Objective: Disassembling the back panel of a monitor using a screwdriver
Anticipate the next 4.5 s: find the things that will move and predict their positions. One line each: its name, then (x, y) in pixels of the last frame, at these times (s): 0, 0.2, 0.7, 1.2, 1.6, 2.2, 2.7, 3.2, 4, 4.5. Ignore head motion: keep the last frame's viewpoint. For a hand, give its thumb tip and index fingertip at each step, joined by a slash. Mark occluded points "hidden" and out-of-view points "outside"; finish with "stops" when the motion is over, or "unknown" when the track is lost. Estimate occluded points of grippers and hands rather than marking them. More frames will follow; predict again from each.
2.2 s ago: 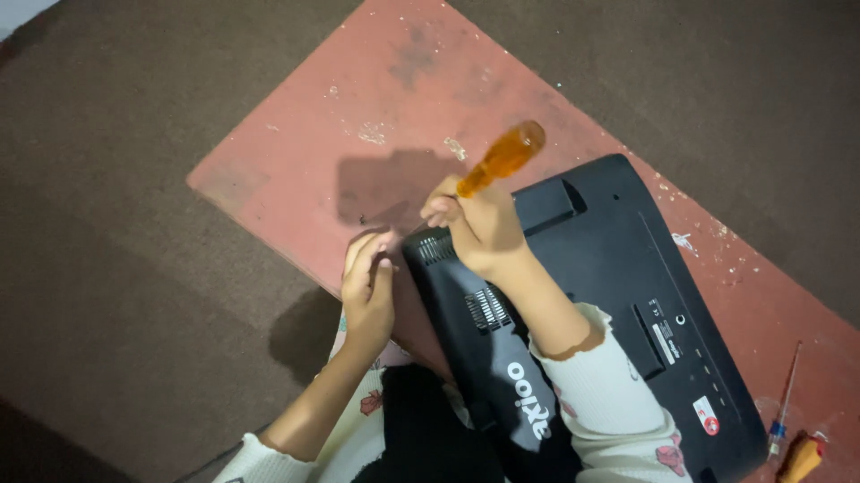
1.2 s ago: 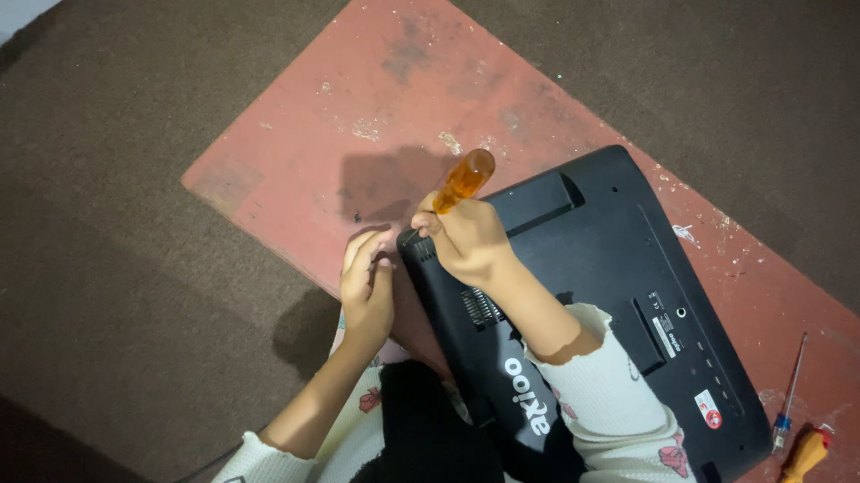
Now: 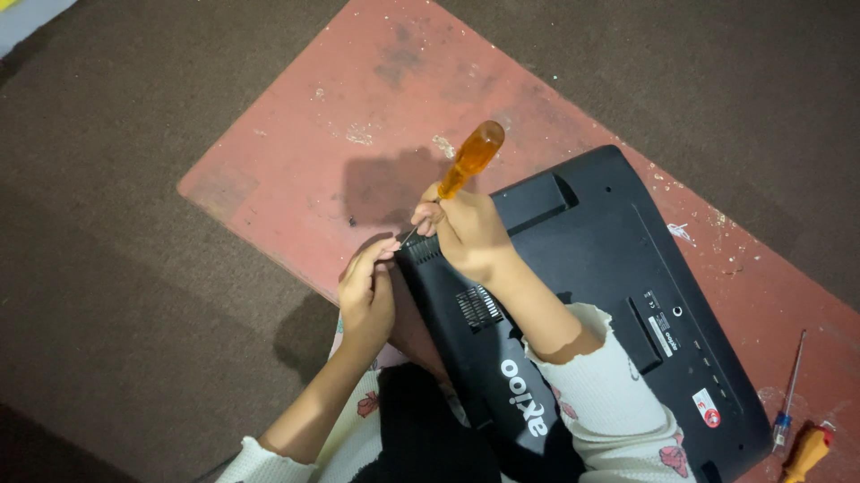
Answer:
screwdriver with translucent orange handle: (460, 176) (461, 176) (433, 205) (433, 209) (439, 204) (438, 200) (420, 194) (419, 186) (416, 200) (416, 204)
right hand: (421, 199)/(420, 222) (422, 201)/(421, 223) (399, 224)/(409, 226) (396, 229)/(406, 233) (403, 228)/(411, 231) (411, 222)/(416, 239) (392, 233)/(406, 227) (393, 231)/(402, 228) (394, 235)/(404, 229) (398, 233)/(398, 231)

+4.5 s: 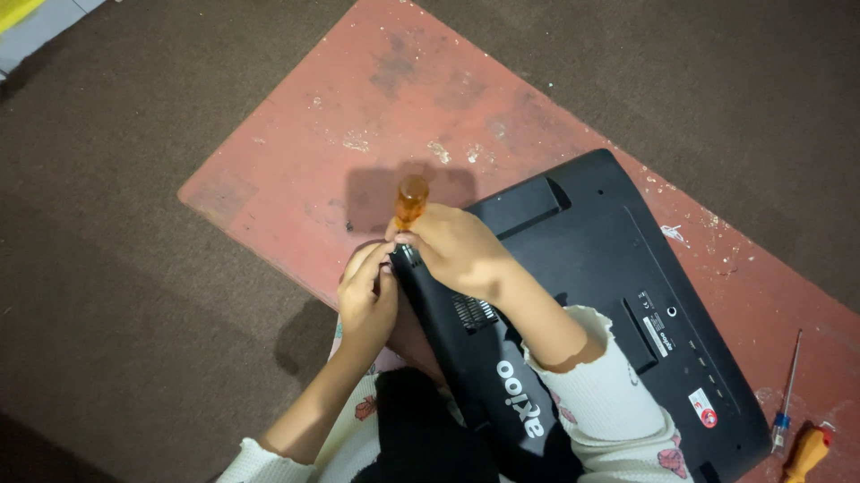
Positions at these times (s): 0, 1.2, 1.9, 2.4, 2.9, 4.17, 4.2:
left hand: (388, 265)/(397, 245) (386, 266)/(394, 244) (364, 258)/(356, 222) (407, 230)/(408, 180) (371, 212)/(380, 196) (395, 201)/(382, 216) (389, 200)/(385, 209)
right hand: (392, 236)/(393, 234) (392, 236)/(390, 235) (392, 237)/(399, 236) (436, 223)/(405, 173) (349, 236)/(336, 226) (368, 199)/(434, 201) (389, 203)/(418, 187)

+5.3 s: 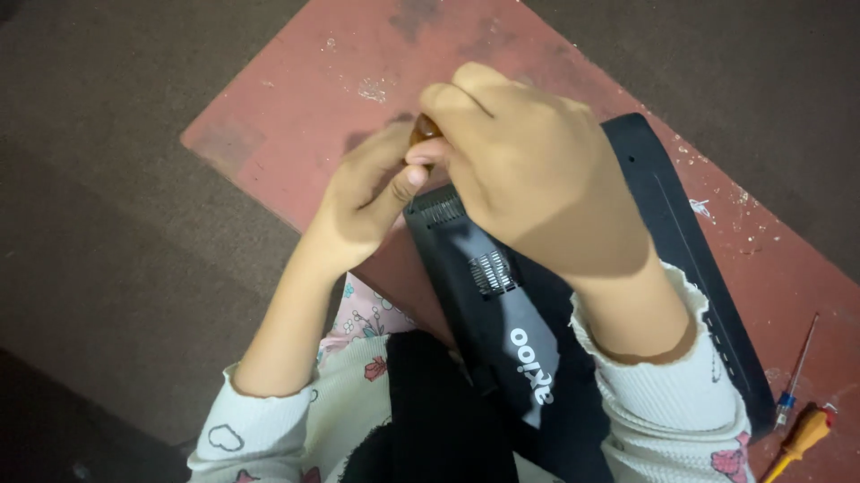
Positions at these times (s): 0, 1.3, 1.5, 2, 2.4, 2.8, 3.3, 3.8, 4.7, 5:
screwdriver with translucent orange handle: (426, 131) (445, 149) (434, 160) (414, 161) (427, 143) (419, 162) (411, 137) (439, 163) (438, 172) (447, 158)
left hand: (425, 179)/(430, 153) (420, 172)/(425, 137) (426, 190)/(426, 174) (403, 186)/(408, 174) (419, 181)/(425, 129) (407, 157)/(424, 169) (404, 159)/(419, 150) (369, 145)/(384, 130) (358, 174)/(347, 175) (329, 159)/(333, 157)
right hand: (446, 139)/(431, 116) (401, 142)/(467, 143) (399, 156)/(467, 157) (371, 160)/(448, 158) (440, 149)/(429, 133) (474, 137)/(400, 125) (420, 172)/(410, 116) (407, 200)/(411, 200) (407, 199)/(418, 202) (405, 202)/(417, 204)

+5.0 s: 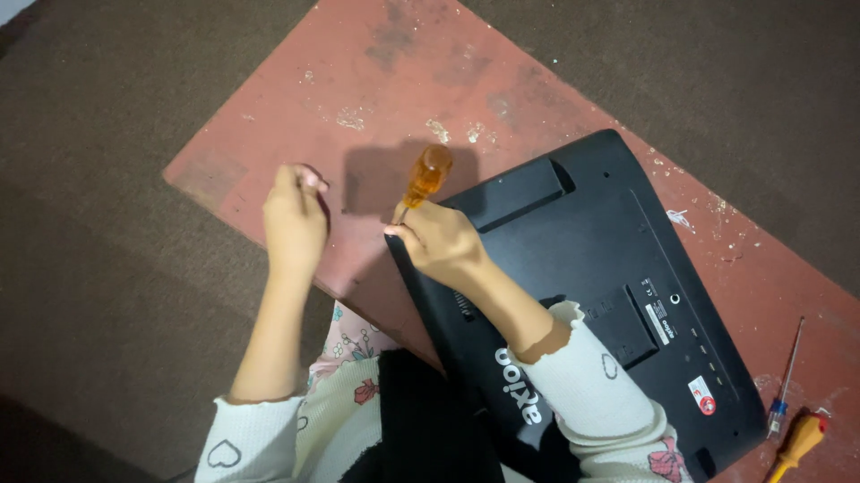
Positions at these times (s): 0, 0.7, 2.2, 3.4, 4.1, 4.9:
screwdriver with translucent orange handle: (425, 182) (413, 191) (405, 166) (399, 214) (459, 193) (490, 218)
black Axioo monitor: (578, 290) (578, 290) (578, 290) (578, 290) (591, 325) (529, 353)
left hand: (311, 188)/(315, 185) (360, 221)/(357, 214) (402, 226)/(424, 234) (375, 192)/(382, 195) (437, 209)/(449, 201) (338, 306)/(342, 307)
right hand: (386, 227)/(398, 228) (386, 226)/(392, 229) (383, 234)/(396, 224) (385, 232)/(385, 235) (417, 224)/(424, 234) (440, 254)/(420, 249)

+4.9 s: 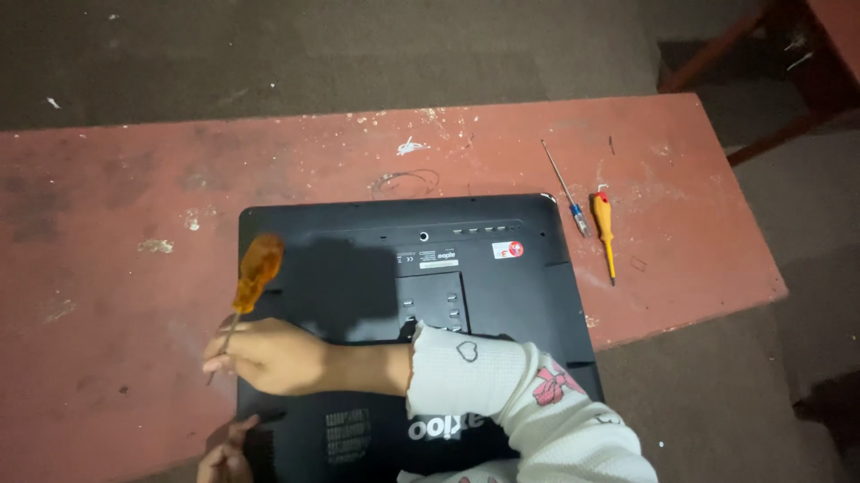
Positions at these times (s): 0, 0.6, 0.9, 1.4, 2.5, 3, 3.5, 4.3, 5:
screwdriver with translucent orange handle: (250, 287) (305, 233) (258, 261) (250, 276) (170, 311) (183, 323) (184, 333) (179, 348) (162, 357)
black Axioo monitor: (410, 335) (392, 328) stops
left hand: (237, 448)/(243, 445) (224, 397)/(219, 390) (227, 377)/(190, 373) (227, 378)/(197, 376) (239, 365)/(225, 365) (237, 367)/(225, 362) (250, 359)/(237, 362) (243, 367)/(241, 363) (245, 367)/(239, 359)
right hand: (230, 354)/(210, 366) (214, 335)/(221, 350) (193, 362)/(208, 378) (184, 367)/(199, 385) (216, 364)/(240, 370) (226, 371)/(251, 359) (213, 378)/(236, 368) (216, 375)/(218, 380) (214, 374)/(206, 377)

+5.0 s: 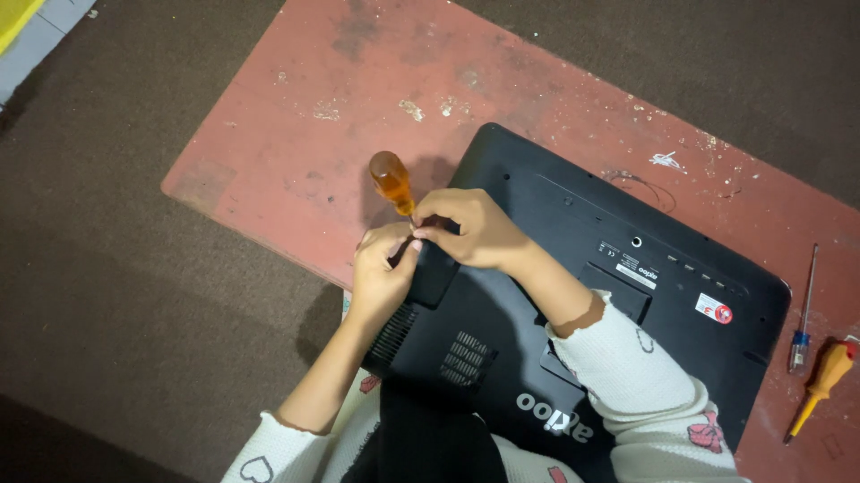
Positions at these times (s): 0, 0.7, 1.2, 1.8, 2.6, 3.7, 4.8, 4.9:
screwdriver with translucent orange handle: (395, 189) (423, 201) (420, 200) (427, 190) (430, 189) (437, 193) (426, 184) (423, 200)
right hand: (415, 229)/(410, 227) (415, 235)/(421, 230) (416, 233)/(420, 229) (416, 231)/(420, 225) (466, 154)/(412, 152) (412, 142)/(472, 153) (417, 190)/(430, 183) (401, 173)/(455, 186)

